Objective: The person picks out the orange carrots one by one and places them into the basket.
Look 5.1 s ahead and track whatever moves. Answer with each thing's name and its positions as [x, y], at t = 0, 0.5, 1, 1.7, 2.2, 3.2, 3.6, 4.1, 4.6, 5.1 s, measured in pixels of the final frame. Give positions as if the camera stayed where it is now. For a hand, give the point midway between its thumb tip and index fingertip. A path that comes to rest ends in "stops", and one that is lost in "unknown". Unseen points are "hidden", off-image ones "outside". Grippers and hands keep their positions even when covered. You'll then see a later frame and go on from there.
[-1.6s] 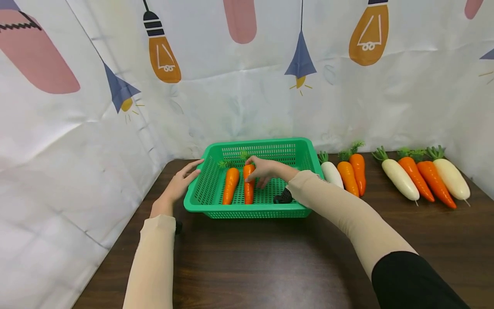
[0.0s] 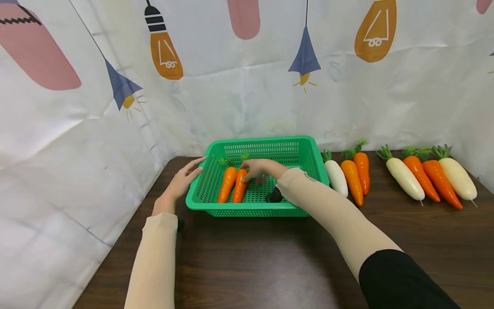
right hand: [232, 175] [231, 175] [234, 174] [244, 163] [261, 153] [309, 148] [326, 147] [343, 148] [354, 151] [358, 156]

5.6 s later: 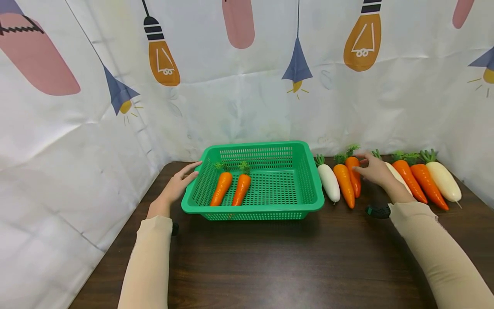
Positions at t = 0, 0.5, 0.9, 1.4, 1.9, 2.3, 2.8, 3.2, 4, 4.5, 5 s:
orange carrot: [354, 175] [355, 176] [357, 175] [358, 176] [362, 177] [362, 174] [364, 172] [363, 170] [353, 161] [340, 160] [327, 157]
right hand: [349, 162] [351, 165] [351, 164] [354, 164] [358, 165] [359, 162] [363, 159] [362, 156] [355, 146] [343, 143] [329, 141]

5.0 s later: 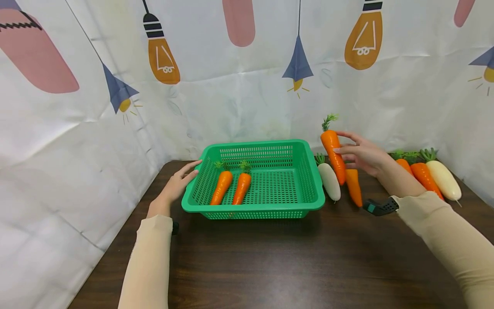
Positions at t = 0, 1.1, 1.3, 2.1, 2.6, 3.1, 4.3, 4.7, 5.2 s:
orange carrot: [334, 155] [307, 155] [303, 155] [288, 153] [280, 155] [271, 154] [261, 157] [259, 163] [258, 175]
right hand: [330, 139] [301, 140] [297, 140] [282, 140] [273, 142] [264, 142] [252, 143] [249, 149] [245, 163]

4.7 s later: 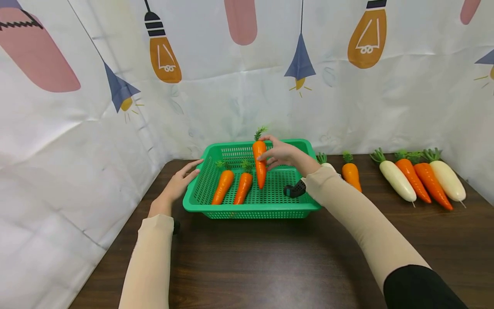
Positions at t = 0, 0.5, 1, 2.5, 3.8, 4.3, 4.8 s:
orange carrot: [260, 162] [260, 174] [259, 177] [253, 186] stops
right hand: [251, 148] [247, 163] [246, 168] [246, 177] [250, 169] [258, 162] [275, 156]

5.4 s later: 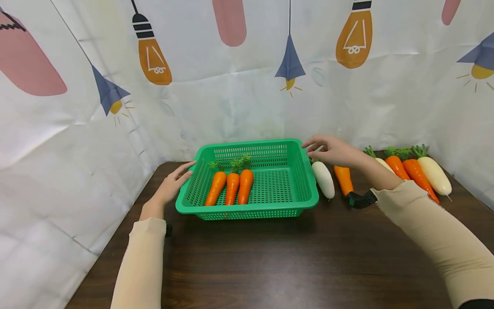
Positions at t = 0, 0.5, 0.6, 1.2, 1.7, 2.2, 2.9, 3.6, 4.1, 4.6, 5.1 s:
light orange carrot: [344, 181] [344, 181] [344, 181] [344, 181] [344, 181] [344, 181] [342, 181] [344, 181] [344, 175] [339, 168] [329, 162]
right hand: [299, 151] [319, 156] [324, 158] [337, 162] [341, 166] [338, 167] [335, 169] [337, 168] [339, 160] [334, 151] [323, 145]

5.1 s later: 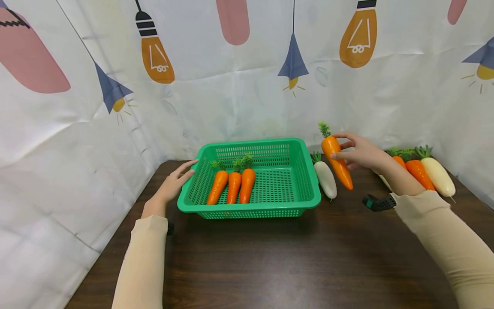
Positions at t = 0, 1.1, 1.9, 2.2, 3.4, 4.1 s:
light orange carrot: [337, 160] [308, 152] [288, 149] [283, 149] [267, 155] [264, 165]
right hand: [326, 145] [296, 135] [276, 134] [272, 134] [257, 142] [252, 150]

